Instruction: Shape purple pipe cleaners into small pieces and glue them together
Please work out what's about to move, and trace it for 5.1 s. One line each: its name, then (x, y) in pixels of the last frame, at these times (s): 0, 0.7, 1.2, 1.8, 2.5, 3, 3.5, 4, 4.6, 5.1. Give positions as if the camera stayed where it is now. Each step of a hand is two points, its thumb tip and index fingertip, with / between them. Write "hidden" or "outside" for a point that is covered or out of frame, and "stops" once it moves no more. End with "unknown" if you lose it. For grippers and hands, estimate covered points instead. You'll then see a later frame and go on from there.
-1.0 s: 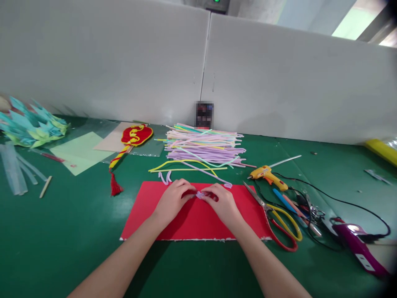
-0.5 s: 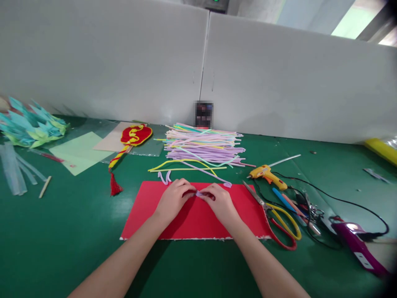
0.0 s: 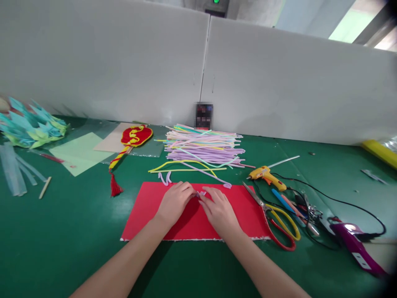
scissors with red and yellow handles: (268, 209) (268, 209) (268, 209) (268, 209) (268, 209) (268, 209) (268, 209) (268, 212) (283, 216) (280, 216)
left hand: (194, 193)/(196, 195) (194, 193)/(197, 193) (194, 193)/(199, 193) (194, 193)/(197, 196) (197, 194)/(199, 196) (196, 194)/(199, 195) (194, 192)/(198, 191) (203, 202)/(202, 188) stops
right hand: (203, 201)/(198, 195) (203, 206)/(198, 191) (204, 208)/(197, 193) (201, 210)/(197, 193) (202, 209)/(199, 194) (204, 207)/(198, 196) (216, 197)/(212, 194) (261, 209)/(261, 202) (281, 206)/(280, 203) (271, 179)/(272, 177)

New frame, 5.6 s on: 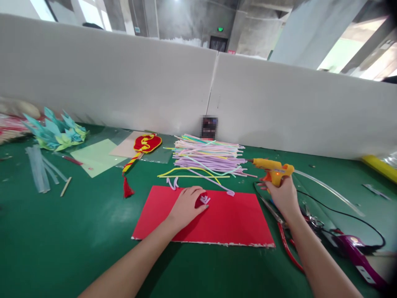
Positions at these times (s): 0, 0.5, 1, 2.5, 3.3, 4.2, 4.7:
yellow hot glue gun: (260, 182) (252, 185) (238, 196) (239, 196) (240, 196) (237, 197) (236, 198)
left hand: (207, 205)/(207, 192) (200, 189)/(201, 192) stops

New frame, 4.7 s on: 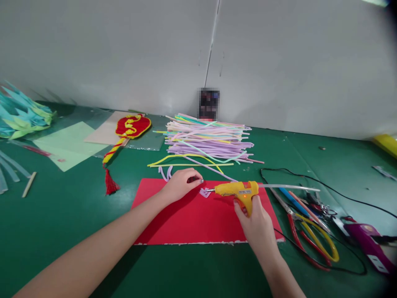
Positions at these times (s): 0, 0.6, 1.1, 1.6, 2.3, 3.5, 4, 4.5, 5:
yellow hot glue gun: (242, 191) (241, 191) (242, 191) (254, 183) (269, 168) (276, 170) stops
bent purple pipe cleaner: (166, 173) (166, 173) (166, 173) (166, 173) (166, 173) (167, 173) (169, 171) (211, 198) (210, 201)
left hand: (201, 180)/(202, 182) (201, 180)/(202, 183) (201, 180)/(202, 182) (201, 179)/(202, 182) (202, 180)/(203, 183) (165, 176)/(167, 175) (166, 177)/(168, 177) (209, 210)/(214, 206) (201, 200)/(202, 203)
right hand: (237, 202)/(245, 199) (239, 203)/(243, 199) (240, 202)/(244, 200) (254, 193)/(257, 191) (272, 171)/(278, 170) (209, 199)/(206, 194) (216, 196)/(209, 193) (216, 192)/(210, 195) (213, 197)/(214, 191)

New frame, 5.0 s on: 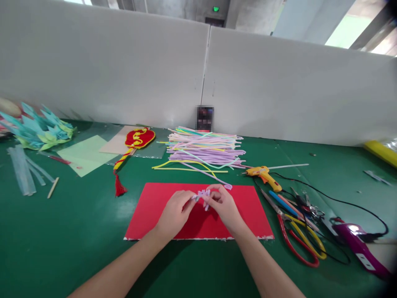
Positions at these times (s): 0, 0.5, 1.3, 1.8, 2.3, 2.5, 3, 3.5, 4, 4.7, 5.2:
scissors with red and yellow handles: (282, 216) (282, 216) (282, 216) (282, 216) (282, 216) (282, 216) (277, 207) (287, 185) (219, 221) (205, 220) (205, 220)
bent purple pipe cleaner: (205, 201) (207, 206) (208, 205) (207, 210) (197, 198) (195, 197) (192, 195) (189, 194) (187, 193) (200, 208) (199, 208)
left hand: (196, 198)/(197, 202) (200, 203)/(207, 211) (200, 205)/(202, 205) (200, 206)/(205, 205) (194, 196)/(195, 196) (192, 193)/(191, 193) (188, 191)/(187, 191) (187, 189)/(186, 191) (184, 187)/(185, 193) (196, 202)/(193, 205) (193, 200)/(197, 202)
right hand: (206, 195)/(208, 191) (208, 195)/(205, 196) (207, 199)/(205, 204) (208, 206)/(207, 211) (252, 205)/(249, 204) (293, 230)/(288, 222) (286, 223)/(289, 220) (274, 198)/(275, 188) (217, 236)/(220, 217) (199, 230)/(204, 218) (201, 230)/(204, 222)

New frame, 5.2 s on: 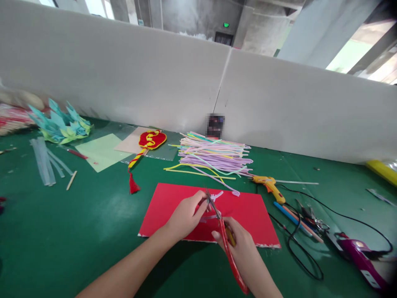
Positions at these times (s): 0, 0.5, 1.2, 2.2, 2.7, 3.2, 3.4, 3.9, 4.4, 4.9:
scissors with red and yellow handles: (221, 221) (222, 221) (225, 223) (270, 214) (271, 209) (271, 209) (271, 209) (271, 209) stops
bent purple pipe cleaner: (212, 210) (210, 212) (213, 218) (186, 185) (190, 178) (190, 179) (190, 179) (189, 178) (190, 179) (194, 185)
short purple pipe cleaner piece: hidden hidden (219, 193) (218, 183) (218, 183) (218, 183) (218, 183) (218, 183) (218, 183) (223, 179)
left hand: (208, 201)/(211, 204) (207, 196)/(209, 203) (209, 198)/(210, 207) (179, 178)/(181, 178) (181, 176)/(182, 171) (187, 183)/(189, 176) (186, 183)/(188, 178) (183, 179)/(185, 179) (189, 184)/(192, 182) (195, 187)/(199, 182)
right hand: (216, 230)/(217, 224) (215, 230)/(216, 225) (216, 228)/(221, 236) (265, 226)/(269, 214) (237, 238)/(236, 212) (256, 222)/(249, 209) (266, 221)/(254, 210) (275, 217)/(271, 211) (225, 184)/(220, 183) (224, 182)/(221, 179)

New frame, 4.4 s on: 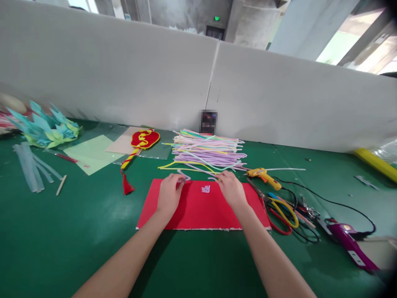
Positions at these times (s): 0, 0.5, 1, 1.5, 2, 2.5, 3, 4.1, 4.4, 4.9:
short purple pipe cleaner piece: (212, 179) (217, 175) (218, 188) (214, 192) (213, 195) (214, 197) (217, 202) (220, 207) (219, 206) (211, 190)
left hand: (183, 182)/(186, 180) (189, 184)/(193, 179) (213, 190)/(214, 190) (209, 192)/(212, 194) (211, 197)/(212, 198) (212, 198)/(215, 199) (215, 202)/(216, 205) (220, 207)/(221, 210) (220, 206)/(219, 210) (209, 192)/(210, 193)
right hand: (219, 179)/(214, 179) (218, 177)/(215, 175) (219, 188)/(221, 189) (217, 190)/(216, 192) (216, 192)/(214, 196) (216, 193)/(216, 198) (218, 196)/(216, 200) (223, 203)/(223, 205) (220, 200)/(221, 203) (216, 190)/(214, 189)

